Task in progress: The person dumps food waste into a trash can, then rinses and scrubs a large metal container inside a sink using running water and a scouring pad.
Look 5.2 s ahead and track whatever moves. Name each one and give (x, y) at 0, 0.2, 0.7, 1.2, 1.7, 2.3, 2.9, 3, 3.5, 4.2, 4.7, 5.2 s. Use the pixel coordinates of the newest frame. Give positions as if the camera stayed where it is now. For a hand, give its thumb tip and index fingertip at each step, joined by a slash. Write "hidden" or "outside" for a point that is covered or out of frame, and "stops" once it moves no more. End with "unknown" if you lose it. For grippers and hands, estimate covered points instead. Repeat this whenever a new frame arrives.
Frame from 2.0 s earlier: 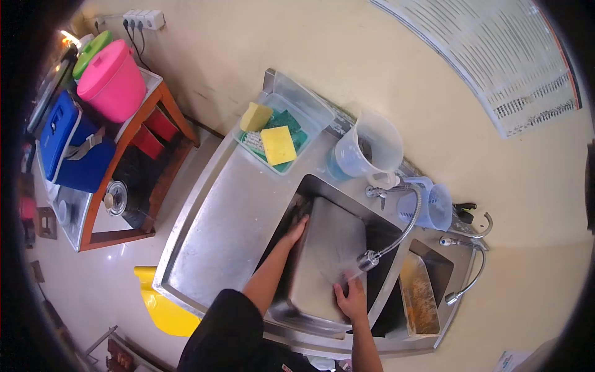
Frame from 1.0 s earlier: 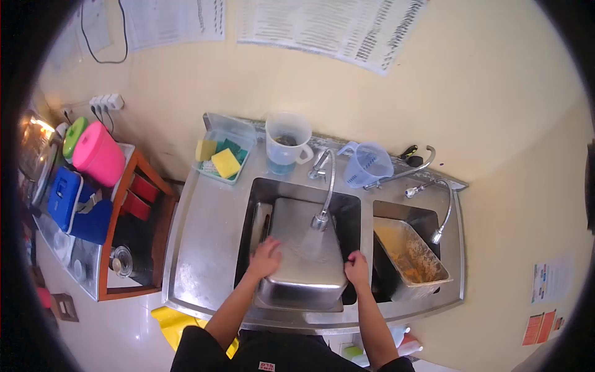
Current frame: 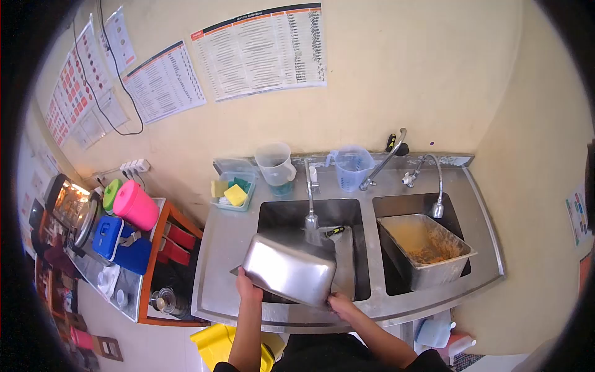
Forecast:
large stainless steel pan: (289, 270) (284, 268) (281, 266) (305, 267) (306, 255) (308, 255) (308, 256) (314, 263) stops
steel wool scouring pad: hidden hidden hidden (348, 309) (378, 287) (358, 250) (325, 240) (320, 242) (294, 244) (301, 247) (300, 245) (298, 229)
left hand: (239, 266)/(250, 262) (234, 248)/(244, 246) (284, 220)/(276, 227) (346, 295)/(340, 283) (349, 282)/(348, 277) (337, 230)/(342, 233) (280, 236)/(277, 227) (281, 246)/(276, 237) (280, 246)/(278, 241) (281, 246)/(280, 240) (281, 247)/(279, 243) (280, 249)/(278, 245)
right hand: (325, 298)/(323, 302) (322, 308)/(319, 307) (337, 303)/(330, 301) (348, 292)/(340, 302) (381, 273)/(375, 277) (368, 239)/(358, 240) (328, 237)/(328, 233) (321, 247)/(320, 242) (292, 247)/(291, 246) (300, 248)/(301, 248) (299, 248)/(298, 247) (299, 235)/(297, 229)

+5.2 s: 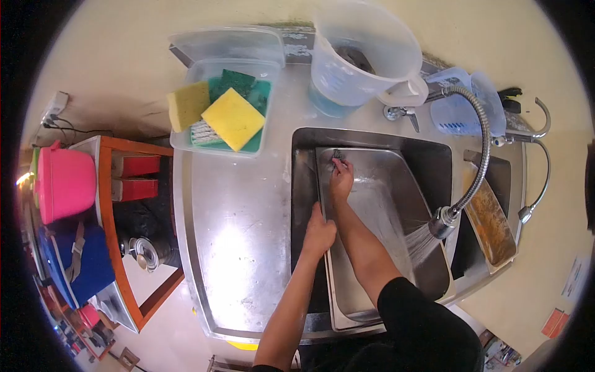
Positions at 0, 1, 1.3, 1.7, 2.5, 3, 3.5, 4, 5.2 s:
large stainless steel pan: (379, 232) (382, 239) (386, 238) (361, 234) (365, 236) (366, 235) (362, 233) (364, 234) (367, 230)
steel wool scouring pad: (337, 160) (393, 157) (401, 176) (409, 183) (393, 278) (438, 309) (387, 308) (325, 310) (331, 316)
left hand: (329, 220)/(317, 203) (335, 230)/(324, 210) (338, 226)/(324, 206) (319, 214)/(307, 191) (324, 217)/(305, 197) (324, 218)/(305, 196) (327, 209)/(311, 204) (330, 209)/(320, 213) (332, 212)/(319, 211)
right hand: (338, 171)/(335, 160) (393, 171)/(394, 169) (404, 190)/(403, 181) (406, 188)/(408, 176) (412, 276)/(408, 277) (445, 309)/(438, 312) (405, 314)/(398, 314) (358, 336)/(350, 336) (356, 335)/(350, 337)

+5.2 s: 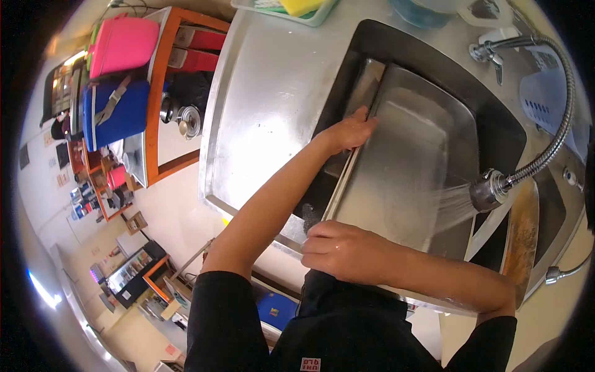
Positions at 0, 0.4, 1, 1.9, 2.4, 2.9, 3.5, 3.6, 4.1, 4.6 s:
large stainless steel pan: (407, 167) (412, 168) (407, 167) (405, 177) (407, 177) (407, 184) (408, 184) (408, 185) (409, 183) (413, 173)
steel wool scouring pad: (311, 221) (338, 170) (387, 166) (377, 256) (339, 224) (401, 240) (410, 265) (427, 275) (437, 271) (385, 188)
left hand: (377, 120)/(366, 118) (379, 117)/(365, 111) (377, 115)/(363, 111) (377, 115)/(369, 124) (377, 115)/(369, 123) (380, 120)/(371, 130) (379, 118)/(369, 126) (380, 119)/(371, 127) (380, 118)/(372, 126) (380, 115)/(367, 116)
right hand: (323, 263)/(315, 260) (347, 203)/(335, 205) (394, 179)/(388, 172) (388, 265)/(384, 263) (350, 247)/(349, 245) (435, 270)/(432, 270) (422, 280)/(419, 278) (444, 287)/(439, 285) (442, 292)/(436, 287) (388, 176)/(385, 173)

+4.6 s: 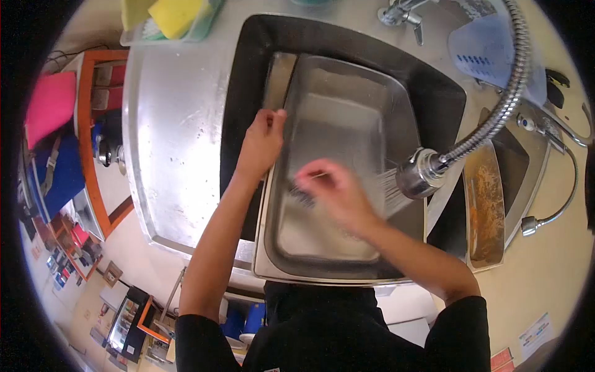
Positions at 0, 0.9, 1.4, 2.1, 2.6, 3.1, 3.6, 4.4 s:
large stainless steel pan: (339, 163) (340, 177) (340, 177) (340, 177) (340, 177) (340, 177) (340, 177) (353, 181)
steel wool scouring pad: (301, 194) (313, 175) (323, 210) (336, 259) (380, 225) (369, 222) (378, 258) (427, 260)
flexible chrome faucet sprayer: (421, 173) (333, 94) (347, 182) (408, 214) (436, 187) (429, 184) (428, 179) (450, 193)
left hand: (285, 114)/(274, 117) (329, 181)/(307, 177) (306, 199)/(310, 193) (341, 267)/(338, 259) (377, 241)/(386, 233) (369, 229)/(375, 221) (374, 263)/(367, 253) (422, 270)/(424, 251)
right hand: (301, 181)/(298, 178) (320, 100)/(325, 85) (352, 179)/(336, 166) (424, 210)/(398, 205) (433, 175)/(420, 176) (429, 176)/(417, 175) (427, 176)/(415, 173) (449, 175)/(434, 181)

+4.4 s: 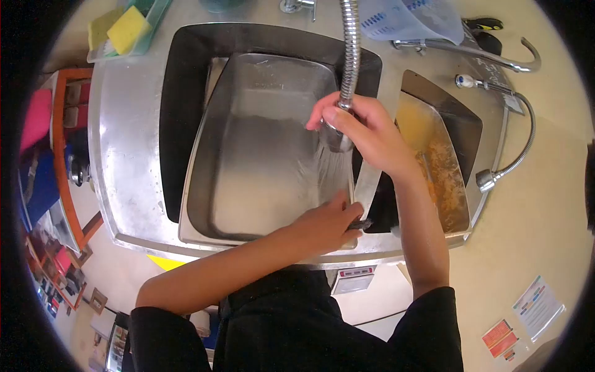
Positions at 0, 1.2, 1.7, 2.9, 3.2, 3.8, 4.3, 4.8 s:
large stainless steel pan: (270, 153) (277, 154) (278, 162) (267, 159) (260, 156) (249, 152) (276, 156) (276, 156)
steel wool scouring pad: (360, 224) (365, 215) (366, 219) (340, 151) (329, 132) (324, 146) (392, 193) (352, 208)
flexible chrome faucet sprayer: (337, 132) (316, 134) (316, 134) (316, 134) (316, 134) (316, 134) (316, 134) (303, 101)
left hand: (355, 235)/(355, 215) (306, 242)/(302, 219) (314, 242)/(299, 226) (283, 236)/(259, 242) (267, 236)/(240, 245) (247, 236)/(225, 248) (346, 215)/(343, 206) (336, 155)/(342, 141)
right hand: (327, 113)/(318, 124) (363, 220)/(364, 201) (361, 226)/(362, 222) (348, 145)/(344, 146) (334, 121)/(331, 123) (325, 137)/(324, 136) (389, 198)/(392, 194) (354, 200)/(355, 193)

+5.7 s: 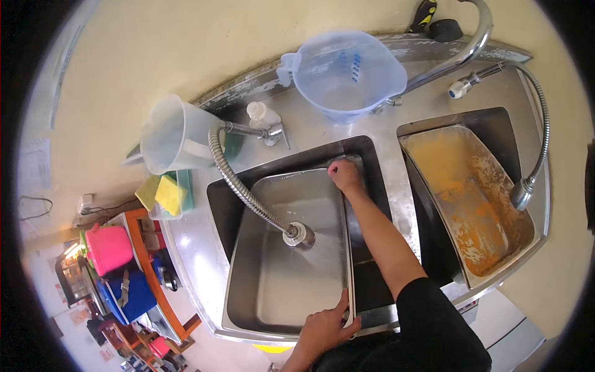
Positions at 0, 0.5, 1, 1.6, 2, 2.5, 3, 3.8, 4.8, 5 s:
large stainless steel pan: (292, 255) (288, 258) (288, 276) (316, 318) (311, 312) (307, 322) (261, 301) (239, 307) (250, 323) (250, 327)
steel wool scouring pad: (333, 171) (343, 184) (358, 245) (367, 292) (326, 342) (315, 324) (353, 296) (327, 259) (318, 266) (316, 270)
left hand: (358, 321)/(342, 293) (359, 319)/(343, 291) (336, 346)/(323, 336) (287, 340)/(282, 340) (285, 320)/(273, 320) (275, 331)/(264, 330) (167, 354)/(174, 339) (161, 354)/(162, 329) (198, 342)/(193, 311) (200, 345)/(193, 313)
right hand: (330, 172)/(331, 171) (339, 178)/(339, 177) (359, 239)/(358, 238) (366, 297)/(368, 294) (330, 349)/(331, 349) (320, 331)/(321, 324) (358, 300)/(361, 294) (328, 262)/(327, 256) (317, 271)/(316, 266) (321, 279)/(320, 273)

